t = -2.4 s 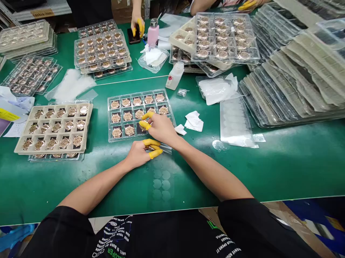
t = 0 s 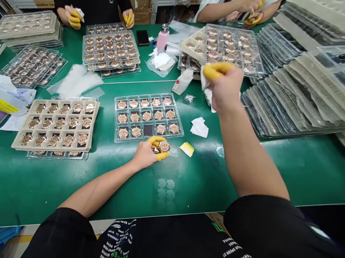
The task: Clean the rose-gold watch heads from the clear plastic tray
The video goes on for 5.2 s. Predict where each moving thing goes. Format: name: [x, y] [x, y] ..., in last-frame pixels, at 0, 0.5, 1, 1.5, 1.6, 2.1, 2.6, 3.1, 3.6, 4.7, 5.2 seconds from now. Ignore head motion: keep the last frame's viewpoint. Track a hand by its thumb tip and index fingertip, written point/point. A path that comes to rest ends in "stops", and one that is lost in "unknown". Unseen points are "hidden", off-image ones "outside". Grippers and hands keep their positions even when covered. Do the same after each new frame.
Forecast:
small white cleaning wipe: [205, 79] [172, 151] [175, 151] hidden hidden hidden [191, 140] [191, 140] [186, 140] [171, 145] [168, 141]
right hand: [200, 72]/[199, 74] [167, 147]/[165, 148] [165, 147]/[164, 149] [176, 147]/[173, 140] [176, 146]/[173, 142] [181, 146]/[177, 148] [169, 148]/[169, 147] [168, 147]/[169, 148] [189, 139]/[190, 137] [185, 154]/[183, 155] [179, 156]/[178, 158]

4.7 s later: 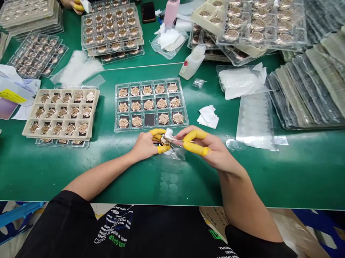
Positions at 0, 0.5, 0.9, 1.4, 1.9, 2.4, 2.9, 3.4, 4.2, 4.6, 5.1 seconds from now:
small white cleaning wipe: [169, 135] [166, 131] [163, 134] [181, 129] [198, 133] stops
small yellow card: [193, 138] [193, 138] [193, 138] [193, 138] hidden hidden hidden hidden [207, 127] [175, 141] [174, 140]
right hand: [183, 144]/[181, 146] [177, 146]/[176, 148] [176, 148]/[175, 150] [204, 136]/[201, 136] [170, 138]/[171, 137] [166, 137]/[169, 139] [167, 137]/[169, 139] [174, 132]/[176, 131] [203, 136]/[208, 135] [176, 145]/[171, 141] [176, 145]/[172, 141]

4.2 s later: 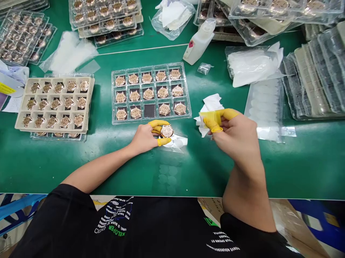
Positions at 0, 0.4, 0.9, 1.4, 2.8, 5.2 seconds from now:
small yellow card: [210, 118] [175, 134] [174, 133] [179, 132] [175, 133] [192, 122]
right hand: [205, 127]/[211, 127] [177, 137]/[171, 134] [176, 137]/[172, 133] [185, 132]/[175, 130] [176, 133]/[173, 130] unknown

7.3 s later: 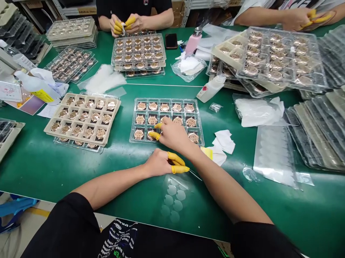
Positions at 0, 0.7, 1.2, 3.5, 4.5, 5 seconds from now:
rose-gold watch head: [153, 135] [182, 158] [179, 155] stops
small white cleaning wipe: [218, 155] [218, 155] [221, 156] hidden [190, 163] [187, 169]
metal tweezers: [191, 173] [191, 165] [191, 159] [192, 162] hidden hidden
left hand: [188, 171]/[185, 167] [185, 171]/[184, 151] [183, 165]/[180, 150] stops
right hand: [158, 132]/[158, 129] [180, 162]/[187, 151] [227, 151]/[231, 148] unknown

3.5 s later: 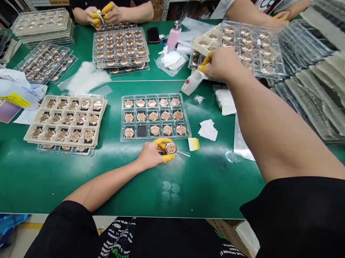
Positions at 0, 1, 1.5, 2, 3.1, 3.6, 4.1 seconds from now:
rose-gold watch head: [171, 148] [169, 147] [169, 148] [168, 148] [175, 157] [171, 149] [170, 149]
small white cleaning wipe: hidden [180, 155] [177, 160] [172, 147] [220, 135] stops
left hand: [173, 158]/[172, 144] [174, 158]/[171, 143] [172, 157]/[171, 143] [172, 158]/[171, 142] [175, 164]/[178, 153] [174, 159]/[171, 143] [175, 158]/[172, 143]

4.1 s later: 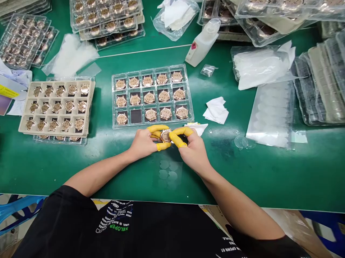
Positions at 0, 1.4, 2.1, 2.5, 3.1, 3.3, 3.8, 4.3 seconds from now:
rose-gold watch head: [166, 136] [167, 136] [166, 136] [166, 136] [167, 136] [166, 136] [168, 137] [135, 118]
small yellow card: [191, 125] [194, 130] [174, 139] [182, 132] [172, 145] [178, 139] [193, 126] [195, 127]
left hand: [170, 146]/[169, 129] [170, 147]/[170, 130] [170, 147]/[170, 132] [170, 147]/[170, 131] [170, 148]/[169, 132] [169, 148]/[169, 131] [170, 148]/[172, 132] [175, 153]/[174, 142]
right hand: [171, 136]/[170, 137] [201, 127]/[207, 118] [175, 141]/[172, 139] [180, 133]/[178, 134] [181, 143]/[169, 145] [180, 139]/[173, 142] [185, 132]/[187, 117] [142, 116]/[140, 113]

